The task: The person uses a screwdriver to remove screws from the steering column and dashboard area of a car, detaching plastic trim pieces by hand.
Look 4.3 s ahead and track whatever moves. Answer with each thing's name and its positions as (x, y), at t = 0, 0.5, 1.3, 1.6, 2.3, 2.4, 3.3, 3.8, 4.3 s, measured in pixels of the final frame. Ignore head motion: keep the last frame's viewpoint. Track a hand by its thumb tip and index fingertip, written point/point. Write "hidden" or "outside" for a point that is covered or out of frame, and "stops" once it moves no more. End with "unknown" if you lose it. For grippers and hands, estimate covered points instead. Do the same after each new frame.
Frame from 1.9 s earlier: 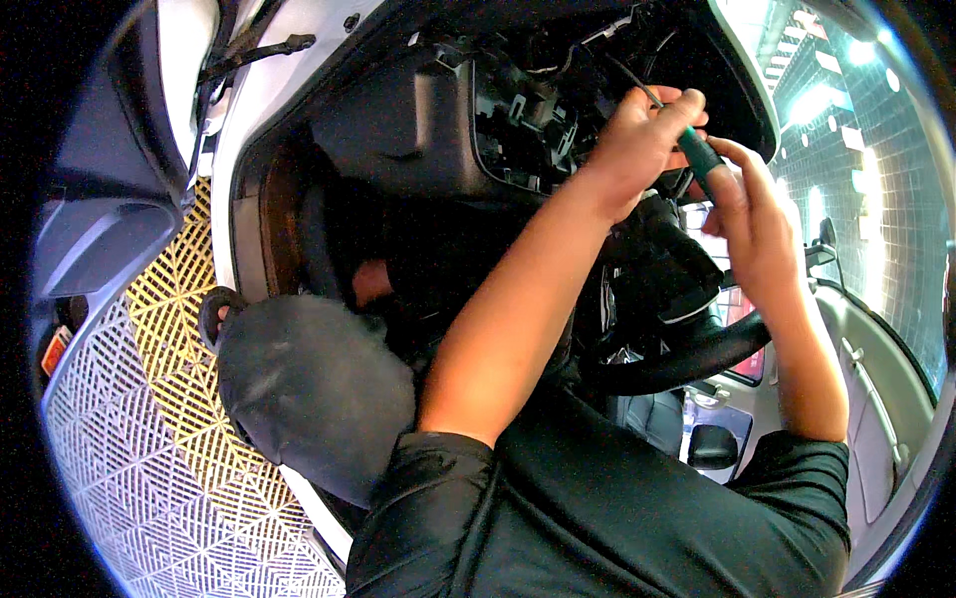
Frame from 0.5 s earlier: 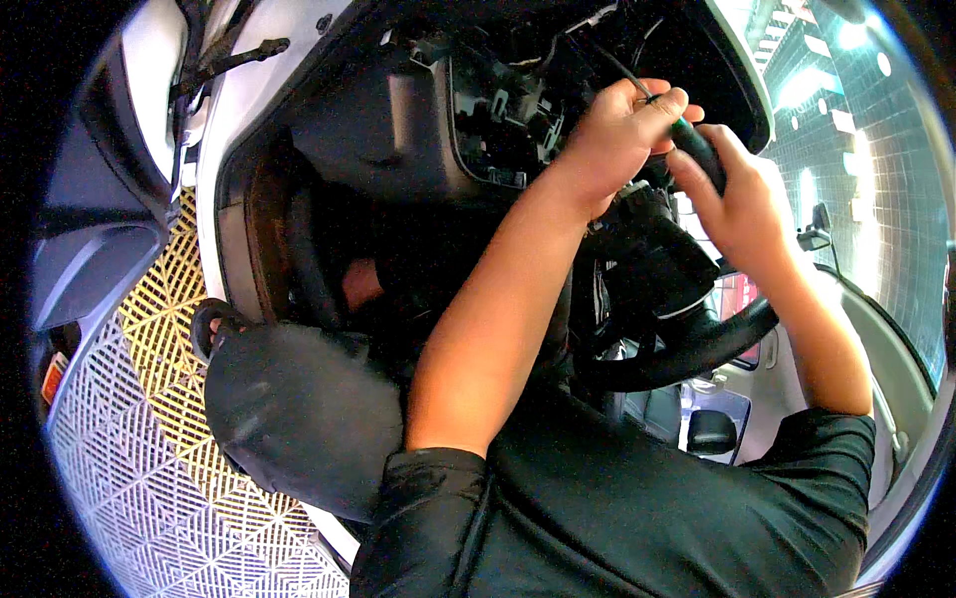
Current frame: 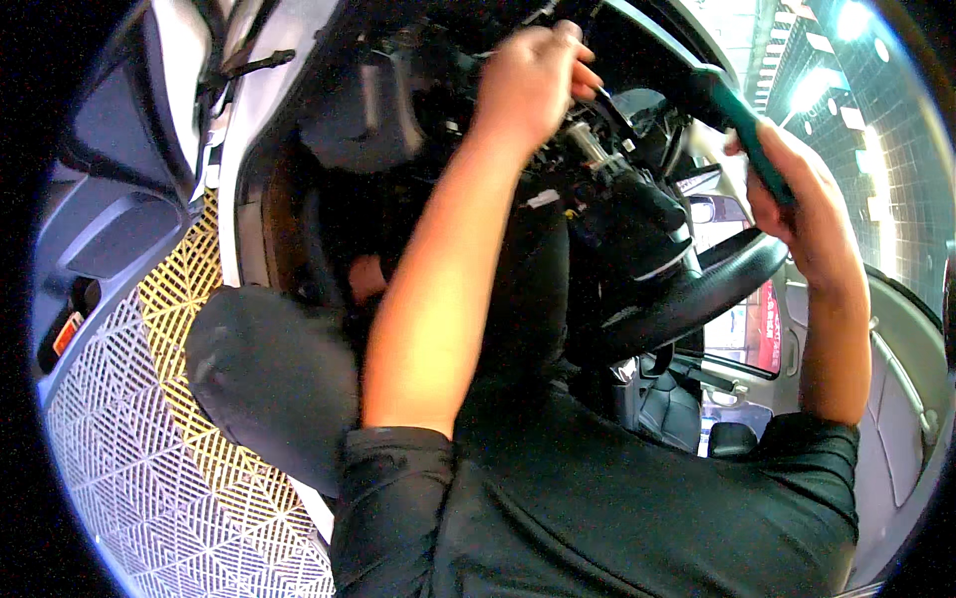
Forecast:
green-handled screwdriver: (727, 102) (741, 316) (590, 286) (586, 293) (623, 295) (611, 301) (613, 300) (614, 306) (702, 322)
left hand: (572, 22)/(587, 57) (757, 213)/(734, 182) (744, 258)/(738, 186) (704, 389)/(721, 377) (603, 305)/(589, 298) (603, 295)/(594, 293) (587, 257)/(581, 258) (594, 263)/(589, 263) (717, 312)/(715, 301)
right hand: (765, 130)/(731, 150) (725, 300)/(727, 302) (584, 295)/(582, 285) (582, 299)/(582, 290) (619, 297)/(609, 298) (608, 305)/(610, 298) (617, 310)/(617, 294) (622, 311)/(612, 304) (694, 346)/(684, 329)

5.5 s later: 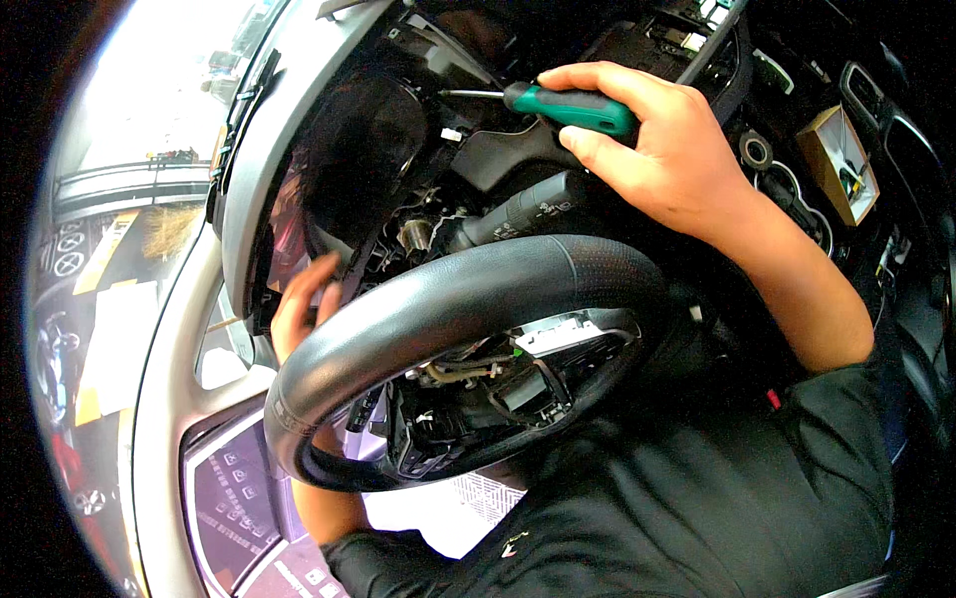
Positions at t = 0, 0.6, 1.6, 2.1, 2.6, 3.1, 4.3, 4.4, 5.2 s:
green-handled screwdriver: (541, 102) (509, 100) (471, 111) (477, 137) (498, 139) (489, 131) hidden hidden hidden
left hand: (337, 294)/(328, 264) (416, 161)/(411, 107) (416, 161)/(408, 107) (450, 140)/(468, 107) (469, 136)/(478, 107) (470, 127)/(481, 104) (451, 116)/(466, 88) (462, 116)/(473, 90) (453, 125)/(460, 99)
right hand: (579, 136)/(561, 86) (530, 123)/(520, 84) (485, 137)/(473, 94) (445, 184)/(516, 149) (485, 169)/(499, 111) (504, 159)/(524, 114) (451, 141)/(452, 116) (460, 133)/(479, 102) (476, 127)/(496, 119)

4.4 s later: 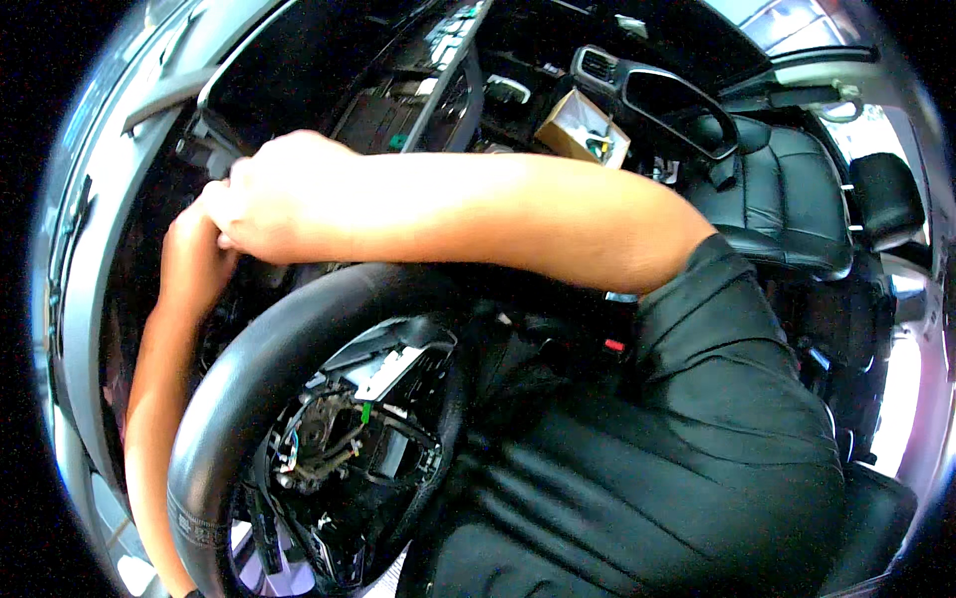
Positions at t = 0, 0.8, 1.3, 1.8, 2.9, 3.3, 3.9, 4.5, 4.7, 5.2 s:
green-handled screwdriver: hidden hidden hidden hidden (563, 165) (513, 210) (528, 204) (562, 198) (555, 206) (545, 215)
left hand: (231, 227)/(236, 197) (225, 239)/(226, 210) (224, 236)/(228, 194) (132, 402)/(125, 358) (191, 594)/(156, 584) (314, 304)/(236, 313) (341, 263)/(291, 262) (187, 558)/(174, 569) (203, 589)/outside (213, 563)/(201, 583)
right hand: (232, 237)/(242, 203) (243, 228)/(259, 217) (240, 248)/(251, 226) (255, 241)/(261, 225) (565, 185)/(560, 177) (530, 226)/(515, 227) (541, 211)/(519, 225) (572, 193)/(548, 202) (568, 201)/(542, 210) (547, 214)/(530, 211)

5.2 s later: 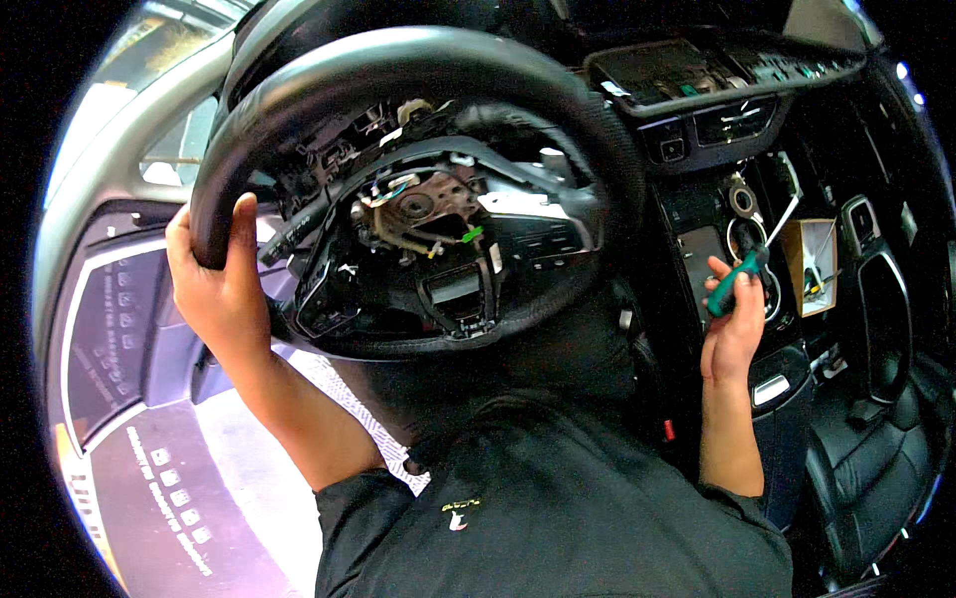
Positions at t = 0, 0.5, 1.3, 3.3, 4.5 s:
green-handled screwdriver: (742, 274) (671, 267) (627, 297) (593, 293) (794, 245)
left hand: (244, 192)/(213, 200) (231, 198)/(202, 212) (449, 217)/(453, 181) (472, 302)/(467, 277) (672, 255)/(671, 245)
right hand: (745, 273)/(735, 260) (660, 277)/(661, 259) (628, 306)/(618, 292) (599, 322)/(599, 300) (780, 247)/(774, 233)

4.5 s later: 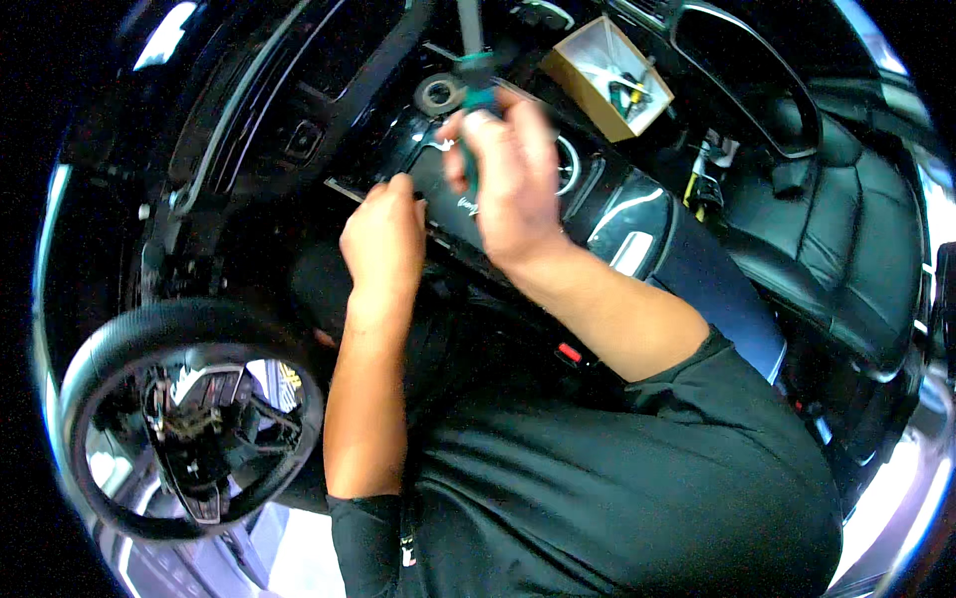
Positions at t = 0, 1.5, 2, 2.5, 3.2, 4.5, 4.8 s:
green-handled screwdriver: (480, 99) (446, 159) (451, 193) stops
silver and black V-shaped trim piece: (717, 151) (717, 151) (717, 151) (721, 150) (743, 153) (265, 449) (259, 449)
left hand: (419, 206)/(406, 200) (391, 389)/(390, 374) (373, 408)/(367, 394) (379, 408)/(372, 395) (379, 402)/(375, 389) (289, 447)/(259, 429) (272, 460)/(257, 439)
right hand: (475, 114)/(468, 101) (485, 161)/(498, 130) (709, 172)/(713, 160) (718, 159)/(720, 145) (762, 137)/(763, 133) (328, 412)/(310, 388) (310, 405)/(303, 373)

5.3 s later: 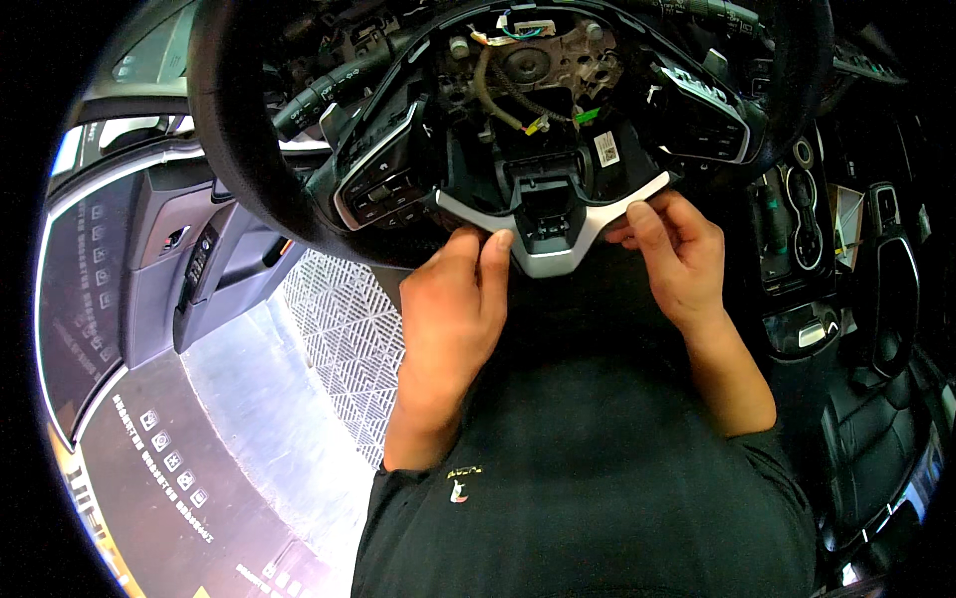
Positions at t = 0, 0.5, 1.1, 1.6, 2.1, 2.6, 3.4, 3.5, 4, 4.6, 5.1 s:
silver and black V-shaped trim piece: (548, 220) (551, 219) (540, 211) (544, 212) (543, 207) (532, 206) (508, 227) (510, 225) (490, 252) (510, 228) (496, 230)
left hand: (502, 239)/(483, 255) (503, 243)/(489, 238) (497, 229)/(477, 220) (502, 233)/(478, 225) (494, 229)/(470, 225) (499, 225)/(470, 224) (500, 225)/(472, 217) (498, 221)/(472, 217) (501, 223)/(487, 218) (505, 236)/(488, 235) (504, 237)/(489, 224)
right hand: (629, 210)/(625, 213) (613, 217)/(615, 209) (614, 198)/(612, 201) (626, 200)/(622, 207) (614, 189)/(616, 215) (621, 187)/(620, 215) (542, 116)/(538, 89) (537, 125)/(529, 91) (499, 207)/(501, 162) (499, 224)/(494, 178) (497, 221)/(497, 175)

